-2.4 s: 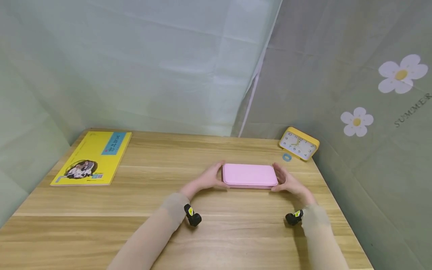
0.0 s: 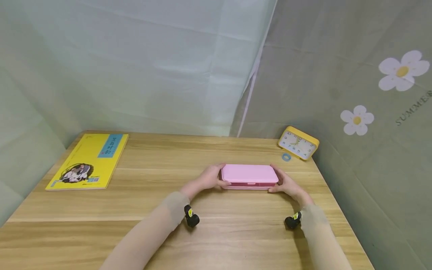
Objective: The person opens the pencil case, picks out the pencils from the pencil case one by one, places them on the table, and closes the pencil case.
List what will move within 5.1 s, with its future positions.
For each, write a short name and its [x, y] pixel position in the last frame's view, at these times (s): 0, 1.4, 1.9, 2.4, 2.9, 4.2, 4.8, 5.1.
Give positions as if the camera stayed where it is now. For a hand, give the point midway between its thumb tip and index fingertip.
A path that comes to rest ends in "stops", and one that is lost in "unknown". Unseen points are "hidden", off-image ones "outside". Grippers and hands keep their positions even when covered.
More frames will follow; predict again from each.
left hand: [221, 174] [220, 149] [216, 152] [216, 154] [216, 154] [226, 168] [227, 172] [227, 172]

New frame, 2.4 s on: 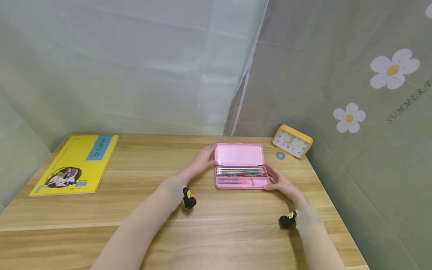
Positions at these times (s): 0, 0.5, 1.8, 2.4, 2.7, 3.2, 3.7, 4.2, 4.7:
blue pencil: [240, 173] [240, 173] [240, 173] [240, 173] [241, 171] [241, 170] [241, 170] [238, 169] [217, 164]
left hand: [210, 154] [210, 154] [221, 168] [221, 172] [222, 172] [222, 172] [223, 169] [219, 168] [198, 160]

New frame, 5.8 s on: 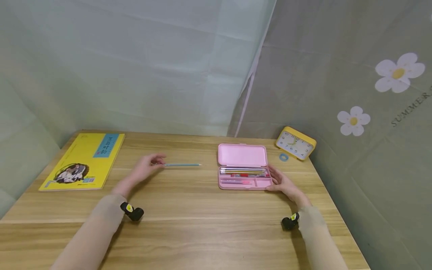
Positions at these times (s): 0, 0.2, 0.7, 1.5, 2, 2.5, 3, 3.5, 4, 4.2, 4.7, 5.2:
left hand: [157, 161] [156, 162] [156, 164] [160, 163] [185, 159] [212, 161] [222, 164] [222, 169] stops

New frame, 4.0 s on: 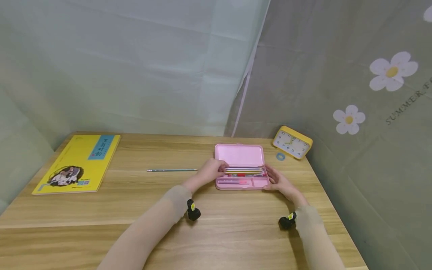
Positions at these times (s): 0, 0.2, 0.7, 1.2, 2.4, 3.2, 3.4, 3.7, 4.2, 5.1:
yellow pencil: [240, 172] [240, 172] [241, 171] [240, 170] [220, 165] [178, 167] [175, 170] [174, 173] stops
left hand: [220, 171] [220, 171] [220, 171] [221, 169] [199, 161] [155, 163] [153, 166] [150, 170] stops

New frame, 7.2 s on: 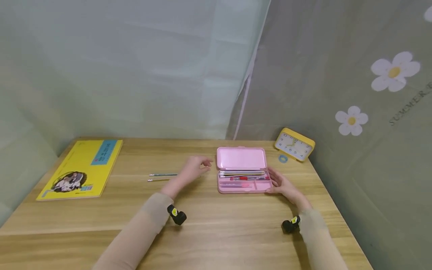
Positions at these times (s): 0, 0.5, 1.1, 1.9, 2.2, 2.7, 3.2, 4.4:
left hand: [204, 165] [219, 167] [223, 173] [222, 173] [222, 174] [223, 173] [224, 175] [223, 170]

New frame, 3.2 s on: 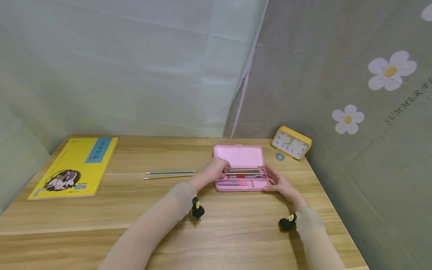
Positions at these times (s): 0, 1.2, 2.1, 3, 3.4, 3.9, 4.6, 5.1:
yellow pencil: [241, 172] [239, 170] [212, 159] [169, 174] [168, 178] stops
left hand: [221, 173] [221, 168] [187, 159] [142, 175] [143, 179] stops

